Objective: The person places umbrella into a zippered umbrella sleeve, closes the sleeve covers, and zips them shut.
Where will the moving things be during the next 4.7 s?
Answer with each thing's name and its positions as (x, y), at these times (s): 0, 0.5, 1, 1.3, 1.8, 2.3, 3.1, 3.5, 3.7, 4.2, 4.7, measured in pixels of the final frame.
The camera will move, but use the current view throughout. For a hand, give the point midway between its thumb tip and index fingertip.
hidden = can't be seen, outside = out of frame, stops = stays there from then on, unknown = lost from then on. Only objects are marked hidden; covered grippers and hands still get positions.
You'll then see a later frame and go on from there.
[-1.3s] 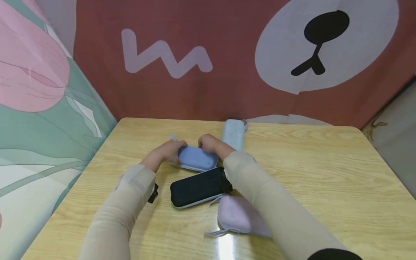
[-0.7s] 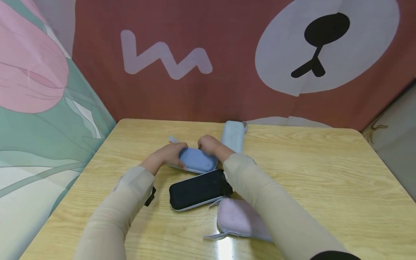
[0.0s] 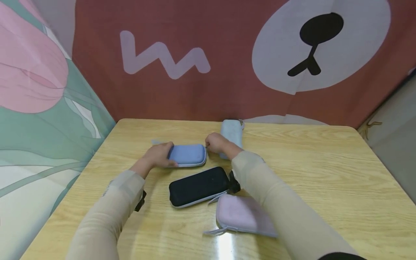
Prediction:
periwinkle blue zippered umbrella case: (184, 155) (180, 153) (182, 152) (183, 153) (186, 153) (186, 152) (185, 146) (185, 146) (186, 146) (185, 146) (181, 149)
left hand: (178, 156) (176, 152) (180, 154) (178, 157) (179, 161) (180, 159) (187, 154) (196, 153) (198, 154) (198, 152) (193, 152)
right hand: (211, 146) (210, 151) (208, 151) (209, 150) (210, 146) (208, 150) (205, 156) (206, 156) (208, 155) stops

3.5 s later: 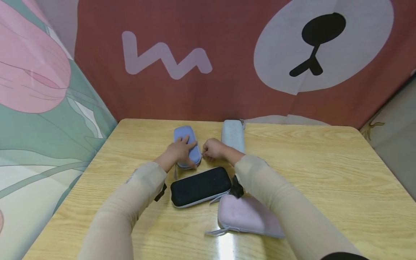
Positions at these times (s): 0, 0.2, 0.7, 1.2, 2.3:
periwinkle blue zippered umbrella case: (187, 147) (187, 146) (186, 146) (182, 149) (181, 153)
left hand: (198, 153) (200, 154) (199, 153) (194, 152) (186, 151)

